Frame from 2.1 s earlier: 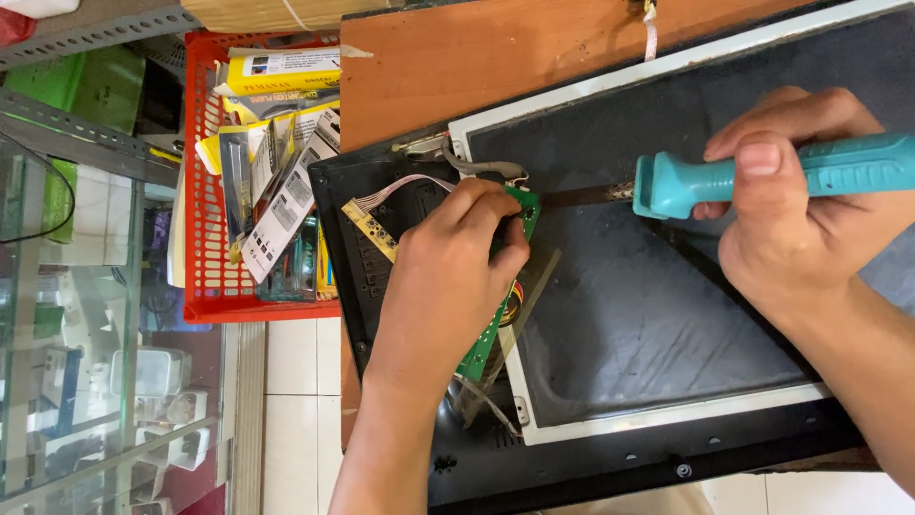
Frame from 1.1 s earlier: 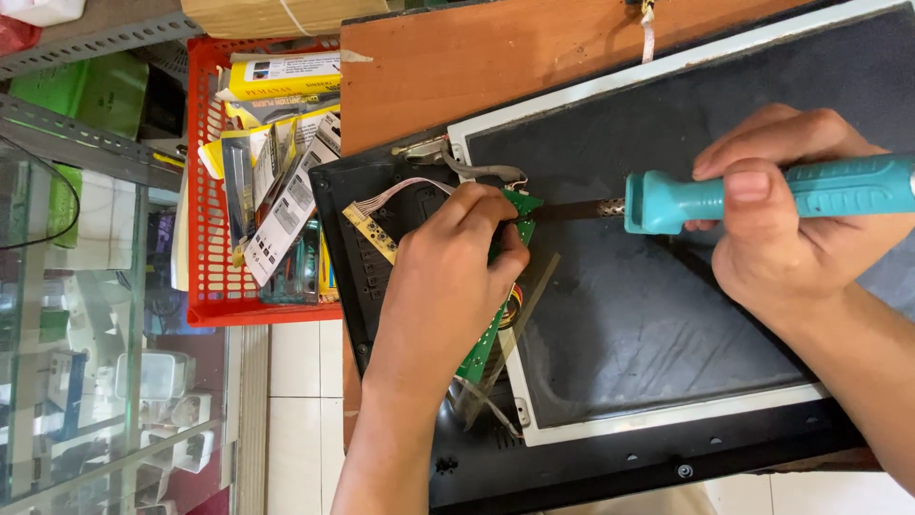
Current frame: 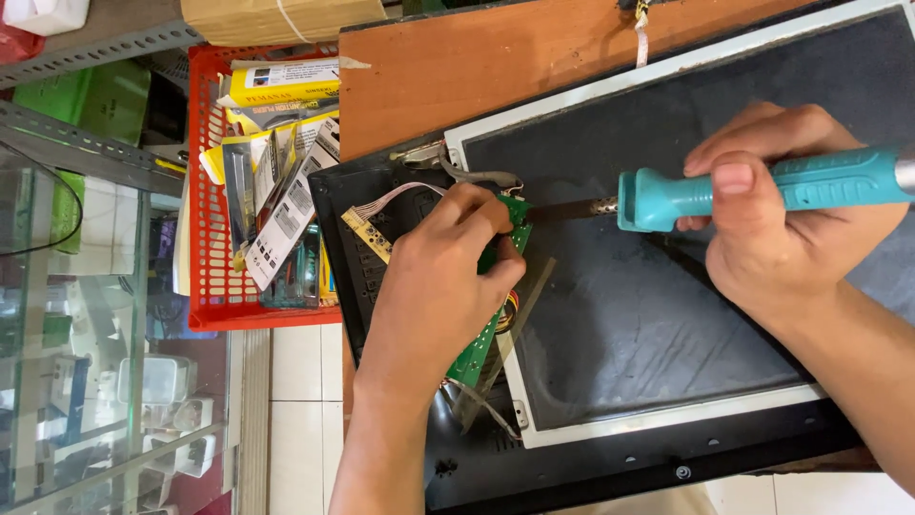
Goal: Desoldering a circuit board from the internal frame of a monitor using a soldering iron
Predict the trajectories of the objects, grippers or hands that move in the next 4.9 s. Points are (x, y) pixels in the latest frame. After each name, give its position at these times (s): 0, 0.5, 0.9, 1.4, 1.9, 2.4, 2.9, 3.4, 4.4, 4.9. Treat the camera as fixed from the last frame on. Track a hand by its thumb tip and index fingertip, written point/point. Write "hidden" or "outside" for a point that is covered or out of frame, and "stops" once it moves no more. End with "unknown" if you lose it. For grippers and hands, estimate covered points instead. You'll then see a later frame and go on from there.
teal soldering iron: (692, 197) (686, 200) (700, 194) (692, 198) (696, 197) (694, 197) (691, 199) (700, 220) (670, 216) (669, 218)
left hand: (497, 247)/(494, 244) (500, 251)/(499, 241) (502, 252)/(498, 246) (504, 251)/(506, 239) (503, 246)/(497, 242) (506, 242)/(498, 238) (496, 248)/(491, 246) (492, 265)/(482, 260) stops
right hand: (726, 160)/(716, 170) (712, 157)/(703, 168) (745, 149)/(730, 172) (727, 153)/(715, 173) (733, 154)/(722, 172) (724, 153)/(713, 168) (717, 156)/(710, 172) (750, 186)/(722, 188) (692, 178)/(682, 189) (691, 179)/(681, 189)

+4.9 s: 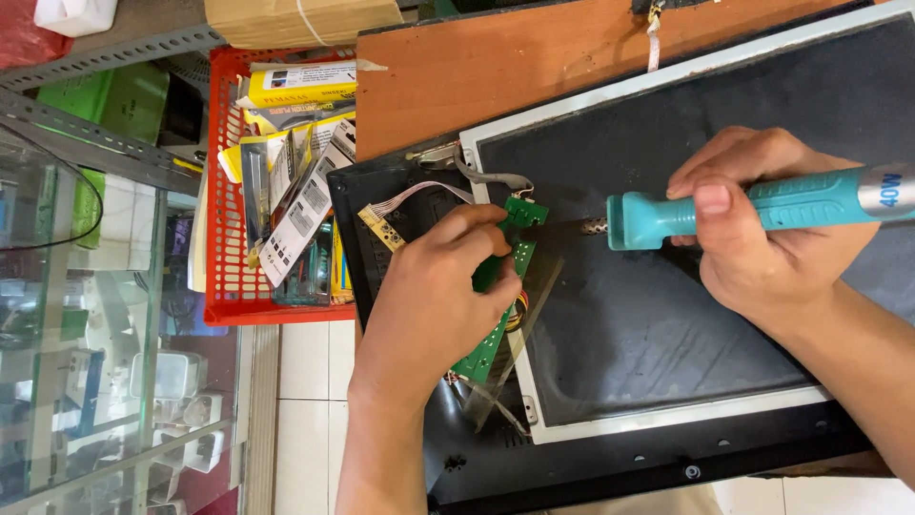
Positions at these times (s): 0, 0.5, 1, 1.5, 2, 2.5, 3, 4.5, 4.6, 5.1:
teal soldering iron: (681, 217) (680, 225) (683, 221) (681, 225) (680, 225) (680, 218) (674, 212) (701, 207) stops
green circuit board: (499, 315) (500, 312) (500, 311) (497, 313) (497, 317) (493, 318) (497, 316) (493, 286) stops
left hand: (506, 268)/(499, 262) (505, 268)/(499, 264) (501, 273)/(495, 268) (502, 274)/(495, 270) (496, 283)/(486, 279) (501, 287)/(487, 280) (495, 285)/(489, 278) (501, 285)/(496, 279) stops
right hand: (702, 179)/(693, 190) (704, 186)/(696, 197) (708, 183)/(697, 193) (711, 189)/(703, 200) (707, 183)/(699, 196) (705, 172)/(704, 191) (697, 162)/(692, 181) (758, 152)/(717, 181) (758, 151)/(716, 182) (764, 144)/(725, 178)

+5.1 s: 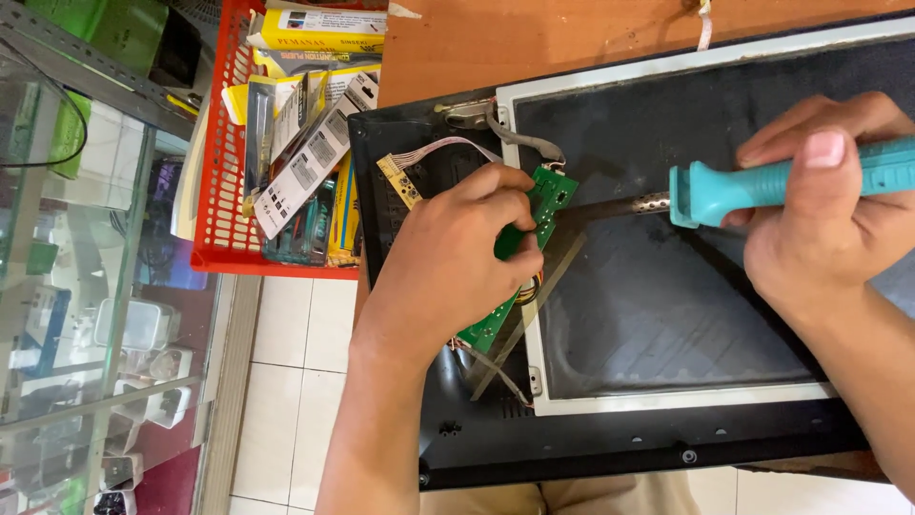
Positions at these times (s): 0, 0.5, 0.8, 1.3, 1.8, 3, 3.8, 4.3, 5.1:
teal soldering iron: (745, 189) (752, 185) (749, 184) (745, 182) (763, 172) (725, 277) (739, 282) (738, 275) (733, 274)
green circuit board: (512, 250) (514, 251) (514, 250) (511, 252) (501, 268) stops
left hand: (523, 250)/(516, 245) (528, 236)/(523, 230) (531, 234)/(522, 228) (532, 240)/(532, 236) (510, 282)/(503, 275) (478, 269)/(473, 273) (490, 267)/(486, 261) (475, 264)/(491, 261) (481, 266)/(496, 257)
right hand: (823, 127)/(766, 166) (828, 125)/(777, 165) (825, 124)/(780, 161) (810, 121)/(773, 159) (854, 114)/(802, 137) (766, 243)/(756, 257) (784, 250)/(766, 266) (785, 246)/(763, 258) (780, 244)/(761, 254)

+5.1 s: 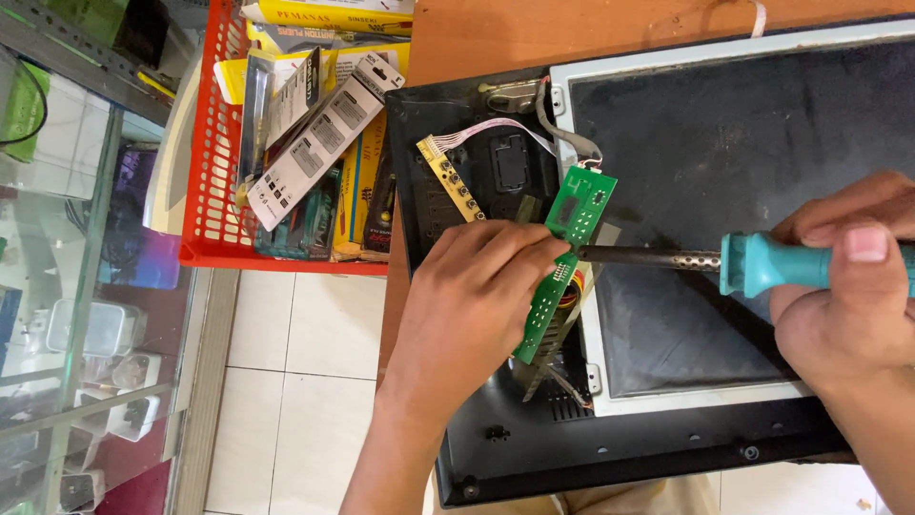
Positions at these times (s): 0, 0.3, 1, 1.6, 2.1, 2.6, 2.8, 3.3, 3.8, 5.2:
teal soldering iron: (801, 266) (801, 266) (804, 256) (805, 255) (808, 264) (805, 261) (813, 260) (810, 260) (805, 271) (781, 293)
right hand: (865, 234)/(826, 247) (861, 231)/(829, 250) (864, 224)/(826, 238) (864, 219)/(829, 239) (875, 234)/(833, 249) (863, 225)/(829, 242) (882, 228)/(839, 244) (876, 226)/(836, 244) (862, 234)/(832, 254) (836, 262)/(809, 264)

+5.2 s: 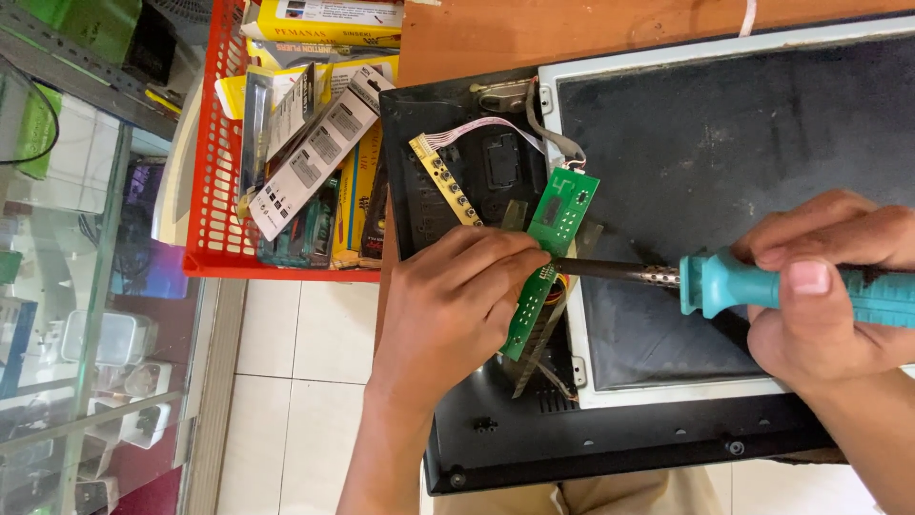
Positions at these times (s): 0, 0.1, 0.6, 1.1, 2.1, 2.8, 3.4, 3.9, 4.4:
left hand: (527, 256)/(544, 261) (529, 256)/(544, 261) (524, 255)/(546, 264) (522, 255)/(550, 258) (527, 270)/(547, 275) (518, 257)/(532, 273) (517, 261)/(527, 277) (521, 265)/(530, 279) (515, 276)/(520, 296)
right hand: (805, 256)/(784, 259) (803, 253)/(783, 258) (796, 257)/(781, 255) (794, 254)/(780, 255) (785, 248)/(772, 253) (785, 250)/(772, 252) (791, 257)/(777, 259) (788, 258)/(772, 258) (786, 267)/(768, 268)

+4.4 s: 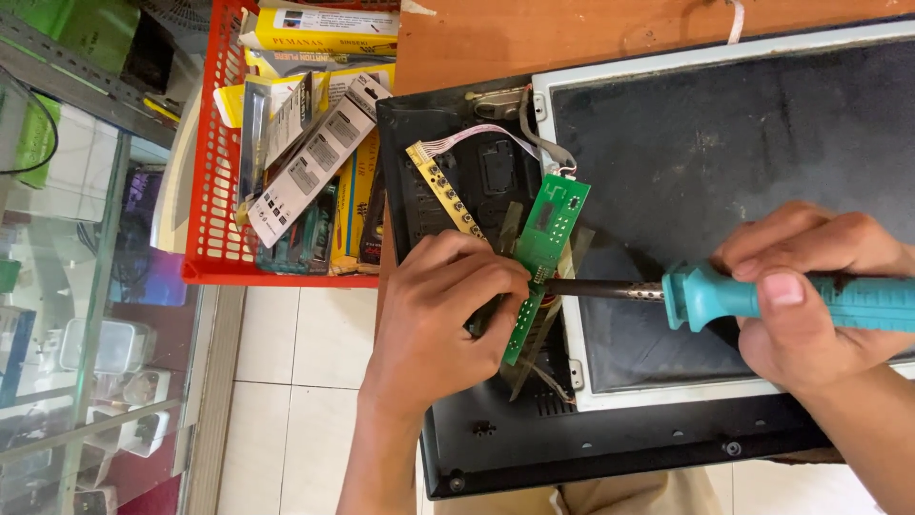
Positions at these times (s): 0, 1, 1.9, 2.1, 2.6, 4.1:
teal soldering iron: (741, 299) (739, 306) (722, 308) (727, 307) (726, 313) (743, 307)
left hand: (510, 282)/(516, 301) (511, 290)/(515, 307) (505, 293)/(514, 312) (508, 295)/(513, 312) (504, 294)/(512, 307) (504, 304)/(503, 327)
right hand: (775, 270)/(759, 271) (769, 284)/(757, 281) (749, 279)/(735, 277) (753, 280)/(738, 279) (755, 287)/(743, 280) (781, 275)/(756, 271)

